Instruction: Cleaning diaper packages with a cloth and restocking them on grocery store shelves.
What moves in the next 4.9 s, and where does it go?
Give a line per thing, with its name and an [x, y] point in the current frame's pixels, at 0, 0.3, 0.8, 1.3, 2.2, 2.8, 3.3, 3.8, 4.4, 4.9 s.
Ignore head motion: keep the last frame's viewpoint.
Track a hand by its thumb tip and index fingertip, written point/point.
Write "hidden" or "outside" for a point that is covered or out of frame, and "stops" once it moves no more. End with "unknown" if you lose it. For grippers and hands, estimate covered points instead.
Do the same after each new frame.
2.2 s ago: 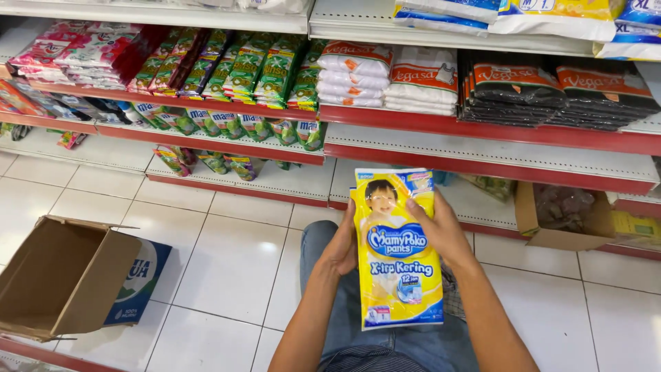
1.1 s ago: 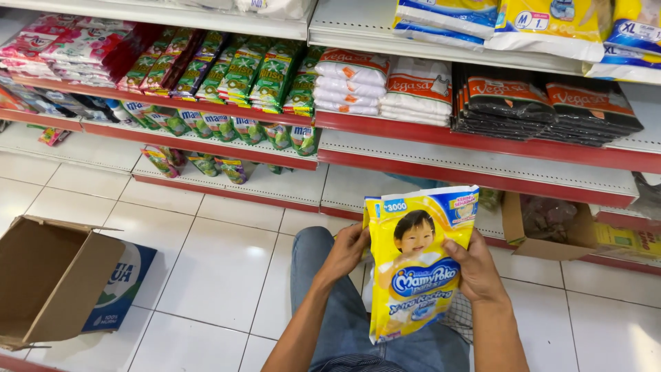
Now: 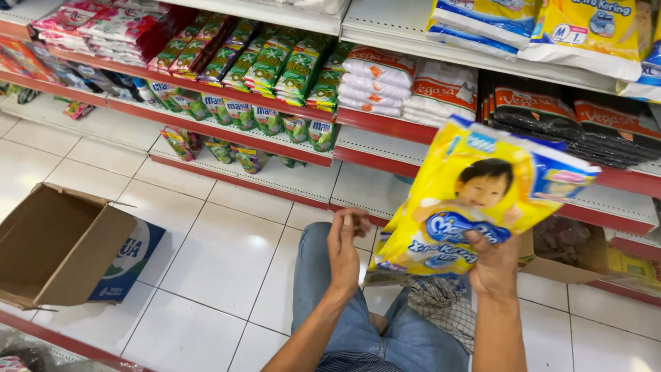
stack of yellow MamyPoko XL diaper packs: [470, 207] [515, 219] [432, 252] [400, 261] [363, 232] [343, 227] [384, 84] [385, 34] [386, 17] outside
left hand: [353, 223]/[360, 211] [342, 233]/[384, 245] [368, 220]/[384, 213] [375, 244]/[370, 216] [320, 243]/[338, 238] [302, 231]/[317, 208] [299, 175]/[309, 138] [360, 167]/[298, 123] [368, 86]/[402, 49] [370, 34]/outside
right hand: [467, 233]/[494, 192] [534, 260]/[536, 214] [453, 261]/[452, 235] [424, 258]/[417, 245] [388, 237]/[386, 208] [384, 229]/[373, 208] [432, 94]/[406, 84] [432, 5]/[400, 9] [447, 44]/[413, 40] [440, 129]/[413, 131]

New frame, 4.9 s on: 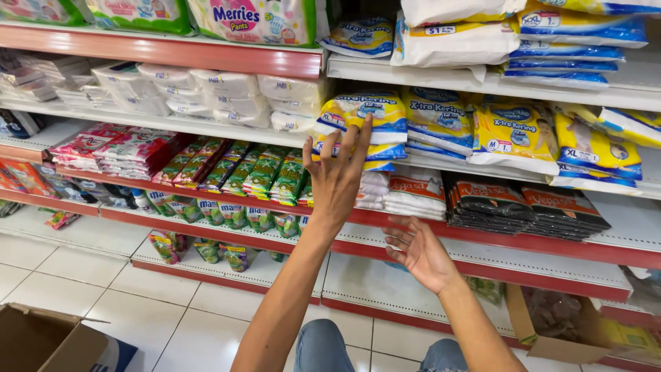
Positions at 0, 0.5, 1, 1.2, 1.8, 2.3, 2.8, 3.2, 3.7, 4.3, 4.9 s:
stack of yellow MamyPoko XL diaper packs: [362, 124] [364, 124] [365, 120] [372, 116] [375, 113] [373, 114] [380, 114] [368, 133] stops
yellow MamyPoko XXL diaper packs: [438, 121] [438, 121] [438, 121] [438, 121] [438, 121] [438, 121] [447, 123] [455, 133] [431, 283] [402, 347] [394, 322]
left hand: [351, 153]/[368, 120] [353, 155]/[366, 134] [361, 163]/[373, 137] [367, 156]/[380, 128] [379, 155]/[379, 121] [394, 156]/[375, 121] [393, 155]/[380, 122] [402, 186]/[389, 155] [379, 249]/[425, 252] [373, 325]/[394, 336] [394, 320]/[393, 305]
right hand: [414, 219]/[392, 221] [407, 213]/[382, 203] [397, 162]/[379, 149] [400, 153]/[381, 137] [418, 185]/[407, 183] [439, 177]/[466, 134] [468, 159]/[460, 145] [477, 183]/[472, 162] outside/[467, 353] [431, 327]/[433, 327] [439, 331]/[434, 324]

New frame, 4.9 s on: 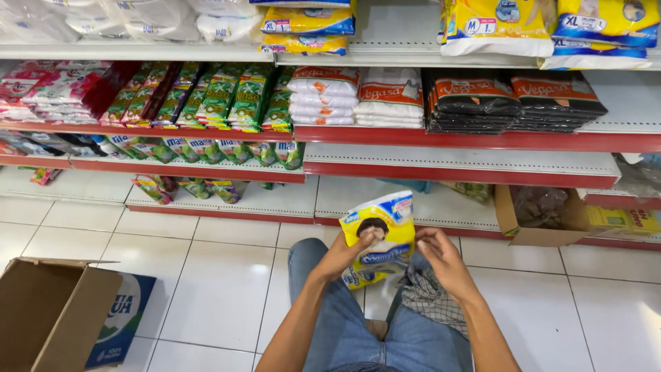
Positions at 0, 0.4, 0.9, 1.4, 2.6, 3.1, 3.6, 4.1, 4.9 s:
yellow MamyPoko XXL diaper packs: [378, 240] [363, 227] [393, 238] [389, 268] [360, 220] [361, 233] [374, 214] [348, 204] [344, 214]
gray checkered cloth: [432, 299] [447, 286] [384, 235] [392, 228] [368, 267] [404, 237] [434, 208] [359, 262] [384, 225]
left hand: [375, 239]/[375, 225] [341, 217]/[352, 210] [379, 257]/[384, 245] [386, 262]/[387, 258] [311, 212]/[343, 198] [351, 234]/[359, 222] [382, 259]/[394, 242] [308, 220]/[368, 218] [321, 234]/[374, 228]
right hand: [420, 244]/[417, 238] [446, 297]/[448, 274] [366, 254]/[378, 239] [378, 236]/[389, 225] [363, 290]/[369, 279] [393, 244]/[415, 217] [421, 209]/[446, 191] [359, 292]/[363, 271] [376, 229]/[395, 198]

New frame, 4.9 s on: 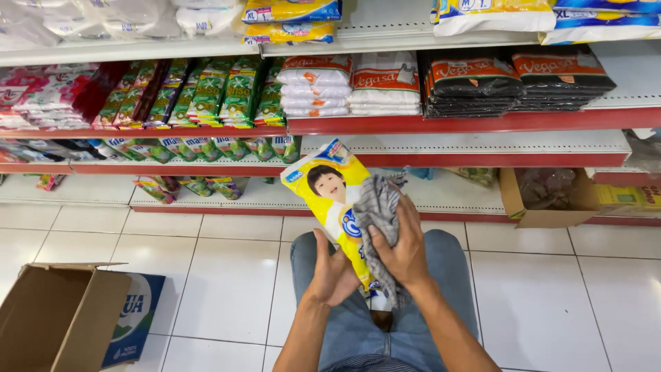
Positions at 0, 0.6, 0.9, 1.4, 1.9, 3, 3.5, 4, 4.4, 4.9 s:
yellow MamyPoko XXL diaper packs: [341, 212] [382, 233] [388, 242] [402, 224] [394, 219] [387, 248] [360, 209] [373, 220] [358, 242] [371, 236]
gray checkered cloth: [380, 222] [437, 226] [436, 216] [347, 242] [354, 233] [368, 219] [340, 236] [344, 248] [403, 229] [398, 206]
left hand: [316, 233]/[371, 225] [348, 258]/[369, 226] [370, 233]/[363, 254] [346, 239]/[369, 225] [343, 233]/[366, 227] [360, 234]/[379, 221] [339, 231]/[363, 221] [327, 225]/[353, 218] [311, 215]/[346, 202] [333, 230]/[384, 219]
right hand: [371, 227]/[390, 194] [434, 225]/[430, 200] [430, 211]/[437, 186] [354, 262]/[358, 223] [347, 269]/[359, 230] [363, 248]/[374, 217] [347, 262]/[351, 232] [354, 276]/[364, 242] [398, 248]/[413, 221] [388, 233]/[406, 202]

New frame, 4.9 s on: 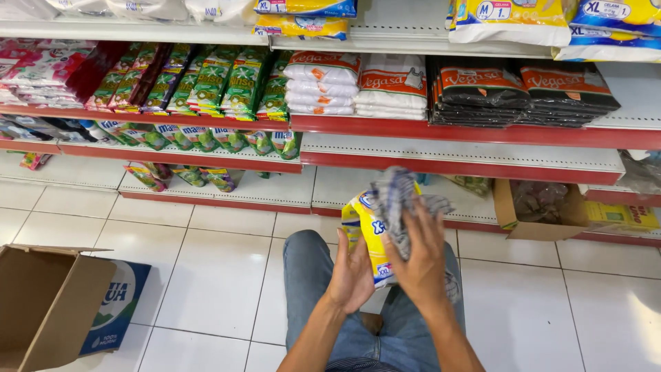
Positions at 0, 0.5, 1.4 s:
yellow MamyPoko XXL diaper packs: [372, 236] [364, 223] [383, 252]
gray checkered cloth: [401, 207] [399, 227] [436, 230]
left hand: [335, 229]/[386, 219] [317, 228]/[366, 210] [335, 257]/[372, 239]
right hand: [390, 233]/[410, 203] [395, 259]/[409, 232] [428, 229]/[435, 203]

